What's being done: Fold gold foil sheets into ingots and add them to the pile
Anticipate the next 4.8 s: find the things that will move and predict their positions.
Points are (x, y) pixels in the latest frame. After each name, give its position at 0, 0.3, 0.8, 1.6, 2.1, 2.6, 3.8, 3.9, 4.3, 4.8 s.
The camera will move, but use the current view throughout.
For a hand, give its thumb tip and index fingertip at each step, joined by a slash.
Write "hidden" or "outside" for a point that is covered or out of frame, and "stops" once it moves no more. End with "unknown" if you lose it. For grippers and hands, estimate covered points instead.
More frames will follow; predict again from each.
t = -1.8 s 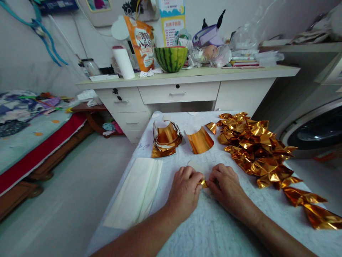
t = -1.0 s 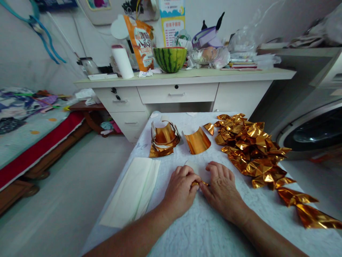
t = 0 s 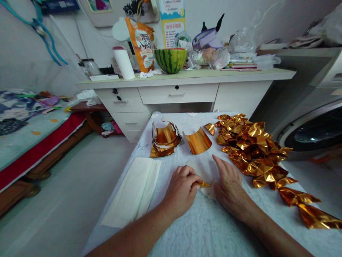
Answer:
gold foil sheet with white backing: (204, 185) (198, 181) (194, 176) (196, 169) (201, 177) (202, 179) (202, 189) (201, 190) (199, 188) (198, 189)
left hand: (198, 185)/(204, 184) (196, 183)/(198, 178) (187, 173)/(185, 167) (190, 175)/(188, 170) (195, 181)/(191, 169) (184, 193)/(197, 172) (198, 198)/(201, 198) (197, 198)/(201, 196) (194, 195)/(196, 195) (193, 192)/(195, 195)
right hand: (220, 182)/(213, 158) (208, 180)/(210, 170) (207, 181)/(208, 170) (212, 177)/(207, 168) (210, 173)/(210, 176) (210, 172)/(214, 175) (211, 185)/(205, 188) (210, 189)/(204, 192) (204, 193)/(203, 195) (201, 193)/(201, 195)

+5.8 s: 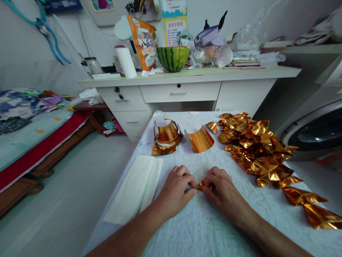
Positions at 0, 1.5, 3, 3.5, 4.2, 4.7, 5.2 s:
left hand: (195, 191)/(195, 190) (193, 186)/(195, 190) (191, 186)/(194, 187) (191, 187)/(194, 187) (193, 188)/(197, 187) (195, 185)/(194, 176) (196, 189)/(194, 179)
right hand: (207, 187)/(207, 192) (205, 185)/(205, 190) (204, 186)/(200, 181) (211, 187)/(195, 165) (223, 172)/(219, 165) (215, 174)/(217, 174) (212, 176)/(212, 174)

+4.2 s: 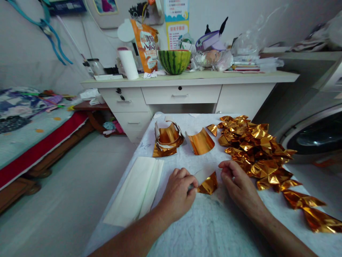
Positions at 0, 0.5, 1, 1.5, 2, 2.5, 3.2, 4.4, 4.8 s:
gold foil sheet with white backing: (206, 182) (205, 181) (204, 182) (203, 180) (202, 177) (203, 173) (199, 172) (199, 181) (197, 181)
left hand: (193, 190)/(198, 190) (195, 187)/(194, 178) (197, 192)/(195, 181) (197, 193)/(196, 167) (195, 185)/(193, 164) (196, 175)/(191, 166) (189, 171)/(187, 172) (194, 182)/(197, 169) (190, 182)/(199, 172)
right hand: (224, 174)/(220, 168) (215, 177)/(217, 176) (212, 178)/(212, 177) (213, 178)/(209, 169) (210, 177)/(212, 177) (211, 175)/(210, 177) (209, 179)/(211, 173) unknown

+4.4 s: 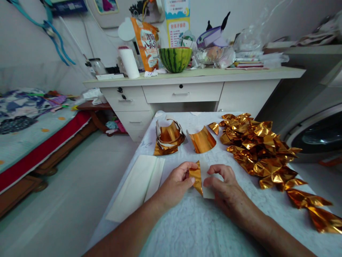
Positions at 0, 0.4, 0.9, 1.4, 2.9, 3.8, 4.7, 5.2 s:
left hand: (195, 180)/(198, 168) (192, 180)/(200, 170) (191, 182)/(196, 179) (193, 190)/(197, 192) (196, 194)/(196, 192) stops

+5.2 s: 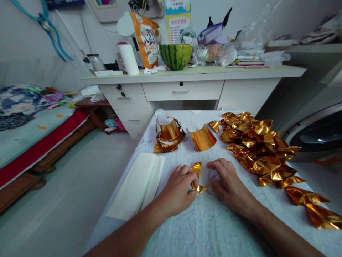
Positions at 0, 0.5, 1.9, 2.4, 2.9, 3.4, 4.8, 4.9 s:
left hand: (196, 191)/(198, 189) (190, 191)/(198, 189) (193, 176)/(196, 176) (193, 178)/(199, 176) (194, 178)/(199, 177) (194, 180)/(201, 180) (204, 199)/(203, 190) (205, 201)/(203, 192)
right hand: (215, 180)/(205, 167) (211, 171)/(204, 173) (210, 176)/(209, 177) (212, 177)/(208, 181) (210, 178)/(205, 180) (213, 183)/(208, 187) (216, 192)/(211, 194) (214, 191)/(210, 195)

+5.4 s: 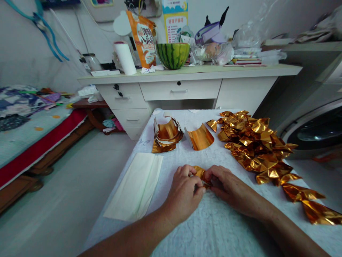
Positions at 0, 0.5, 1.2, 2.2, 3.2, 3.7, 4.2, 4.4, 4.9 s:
left hand: (202, 189)/(203, 192) (198, 188)/(201, 190) (197, 187)/(200, 187) (199, 189)/(201, 185) (197, 190)/(202, 184) (181, 181)/(188, 179) (186, 177)/(191, 178) (187, 178)/(192, 178) (190, 182)/(194, 180)
right hand: (211, 186)/(207, 185) (210, 183)/(207, 183) (207, 183)/(204, 182) (207, 182)/(199, 174) (218, 192)/(206, 184) (210, 188)/(204, 190) (207, 189)/(204, 192) (207, 188)/(204, 192) (208, 182)/(208, 186)

